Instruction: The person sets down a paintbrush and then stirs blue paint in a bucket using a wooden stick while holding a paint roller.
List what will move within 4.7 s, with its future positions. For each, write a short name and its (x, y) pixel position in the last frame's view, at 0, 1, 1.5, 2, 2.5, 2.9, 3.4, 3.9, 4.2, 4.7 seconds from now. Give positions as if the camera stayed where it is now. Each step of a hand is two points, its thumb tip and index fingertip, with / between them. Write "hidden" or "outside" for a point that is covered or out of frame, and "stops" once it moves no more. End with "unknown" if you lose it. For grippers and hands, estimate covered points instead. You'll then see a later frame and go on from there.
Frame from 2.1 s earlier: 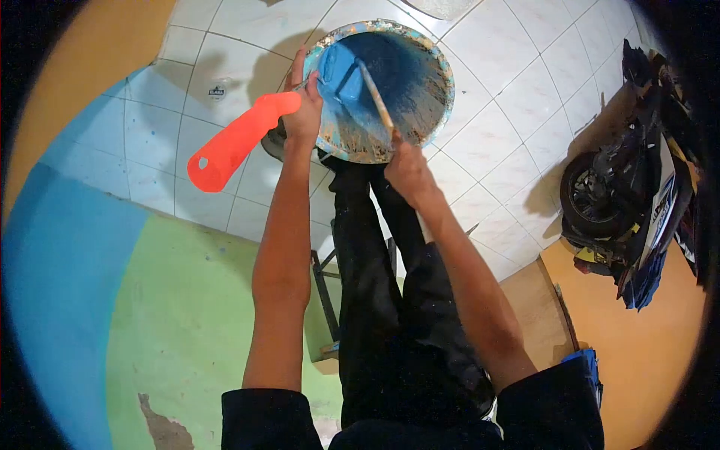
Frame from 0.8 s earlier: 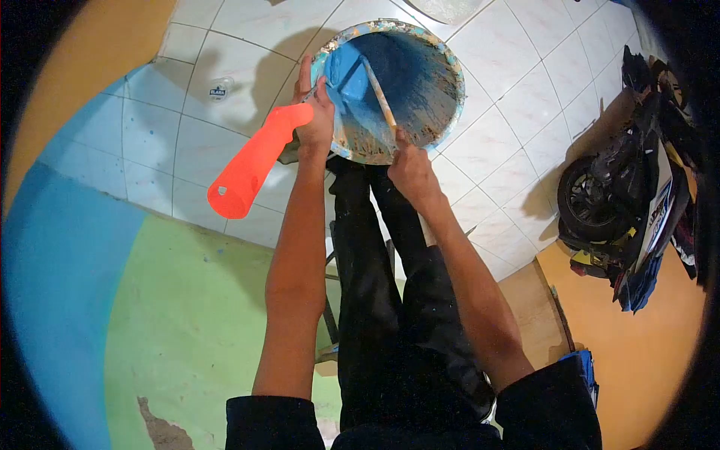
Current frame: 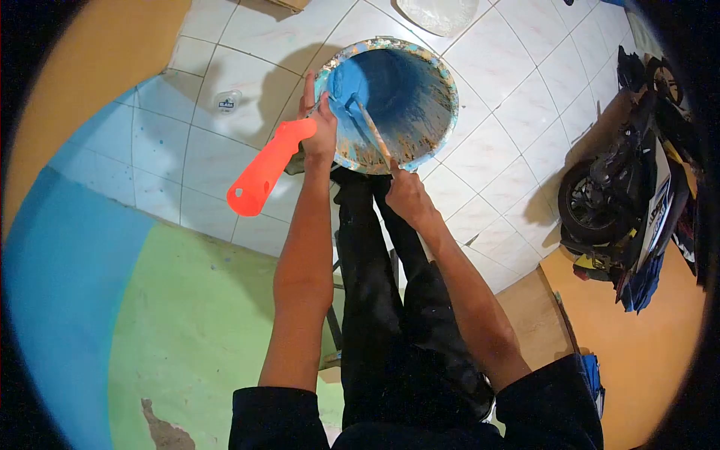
paint roller with orange handle: (281, 147) (283, 147) (283, 147) (279, 147) (284, 148) (284, 150) (284, 143) (286, 146) (284, 146) (301, 149)
wooden stirring stick: (388, 160) (386, 131) (388, 161) (391, 134) (391, 148) (392, 164) (393, 140) (389, 156) (392, 162) (400, 160)
left hand: (326, 96)/(309, 74) (325, 95)/(311, 73) (326, 91)/(308, 71) (326, 92)/(310, 73) (327, 92)/(312, 71) (327, 92)/(311, 71) (328, 93)/(313, 73) (328, 92)/(314, 71) (328, 92)/(313, 71) (328, 121)/(310, 103)
right hand: (395, 184)/(397, 161) (395, 158)/(393, 133) (395, 186)/(396, 158) (399, 161)/(398, 137) (400, 169)/(398, 145) (398, 178)/(398, 156) (401, 170)/(400, 145) (396, 177)/(396, 147) (398, 182)/(398, 155) (407, 177)/(405, 155)

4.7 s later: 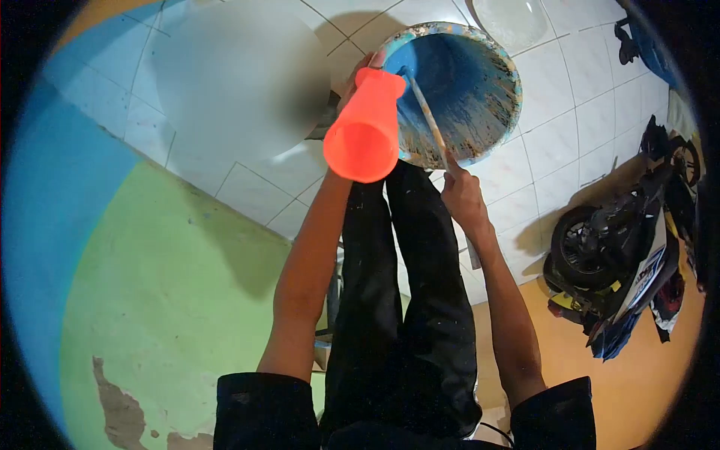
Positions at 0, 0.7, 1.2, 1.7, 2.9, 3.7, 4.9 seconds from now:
paint roller with orange handle: (374, 103) (354, 80) (354, 80) (354, 80) (354, 80) (354, 80) (366, 120)
wooden stirring stick: (444, 155) (481, 145) (469, 166) (488, 139) (485, 155) (477, 163) (478, 137)
gray translucent plastic pitcher: (324, 118) (315, 111) (325, 148) (348, 175) (367, 179) (302, 123) (308, 115)
left hand: (390, 87)/(374, 60) (309, 121)/(303, 117) (314, 170)/(307, 163) (328, 201)/(322, 191) (328, 201)/(312, 186) (309, 130)/(312, 123) (404, 110)/(393, 92)
right hand: (447, 175)/(450, 151) (484, 161)/(483, 141) (476, 180)/(472, 168) (486, 152)/(486, 149) (480, 161)/(480, 158) (482, 182)/(479, 161) (476, 154)/(481, 134)

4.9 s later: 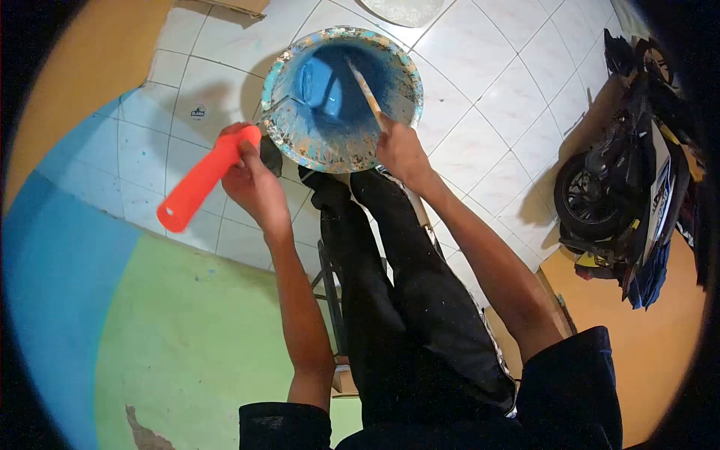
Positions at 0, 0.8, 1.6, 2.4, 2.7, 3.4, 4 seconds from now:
paint roller with orange handle: (223, 156) (247, 190) (228, 160) (237, 160) (242, 161) (266, 148) (263, 162)
wooden stirring stick: (381, 121) (363, 153) (396, 140) (398, 143) (371, 116) (342, 78) (429, 102)
left hand: (244, 136)/(241, 125) (268, 162)/(258, 145) (266, 105)/(243, 97) (270, 101)/(256, 81) (269, 103)/(256, 82) (271, 105)/(260, 86) (271, 103)/(255, 82)
right hand: (384, 139)/(386, 118) (367, 170)/(369, 154) (396, 141)/(395, 130) (398, 156)/(397, 138) (377, 129)/(370, 107) (357, 91)/(359, 87) (341, 80)/(346, 77)

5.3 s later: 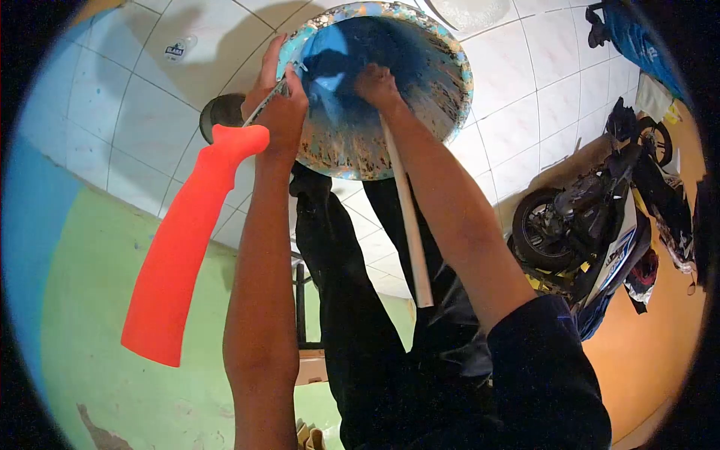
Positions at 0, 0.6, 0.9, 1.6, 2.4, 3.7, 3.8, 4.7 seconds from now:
paint roller with orange handle: (216, 174) (224, 180) (220, 179) (221, 179) (230, 187) (221, 193) (219, 194) (234, 247)
wooden stirring stick: (404, 191) (418, 179) (396, 195) (389, 189) (362, 152) (368, 150) (368, 149) (383, 184)
left hand: (290, 67)/(283, 37) (293, 65)/(283, 35) (293, 66)/(282, 35) (294, 66)/(284, 36) (287, 65)/(274, 36) (293, 68)/(280, 37) (293, 66)/(278, 35) (280, 90)/(288, 81)
right hand: (355, 82)/(363, 80) (379, 83)/(382, 83) (369, 105)/(369, 104) (328, 106)/(337, 101) (336, 61)/(343, 55) (342, 63)/(345, 57) (337, 63)/(340, 55) (323, 90)/(328, 79)

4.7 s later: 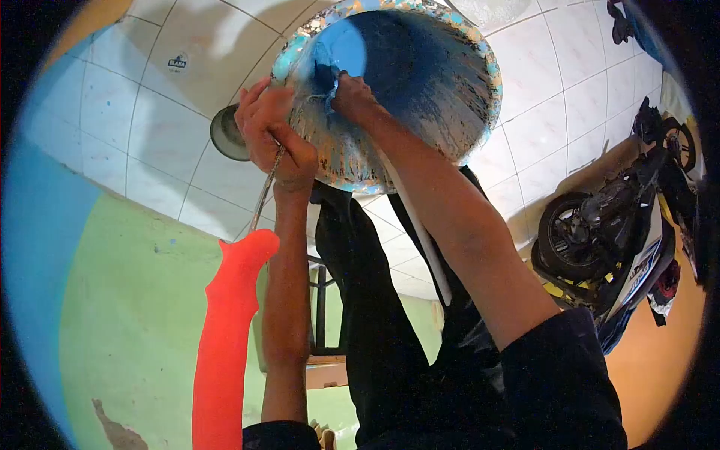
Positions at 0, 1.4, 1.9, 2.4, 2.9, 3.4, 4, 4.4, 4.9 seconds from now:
paint roller with orange handle: (234, 287) (233, 274) (229, 272) (226, 261) (220, 256) (219, 255) (229, 243) (227, 238) (249, 254)
wooden stirring stick: (403, 197) (460, 274) (467, 300) (411, 211) (414, 203) (409, 205) (428, 173) (383, 205) (405, 203)
paint-stained bucket of blue paint: (388, 94) (381, 98) (388, 94) (394, 90) stops
left hand: (275, 112)/(281, 102) (266, 114)/(265, 108) (268, 109)/(266, 98) (269, 101)/(261, 70) (269, 98)/(265, 69) (275, 101)/(268, 72) (295, 88)/(277, 57) (293, 86)/(275, 58) (287, 91)/(280, 59)
right hand: (336, 96)/(341, 84) (351, 112)/(354, 103) (354, 111)/(357, 112) (360, 112)/(362, 111) (368, 116)/(369, 116) (371, 111)/(373, 111) (391, 71)/(396, 67) (376, 101)/(382, 103) (364, 101)/(374, 108)

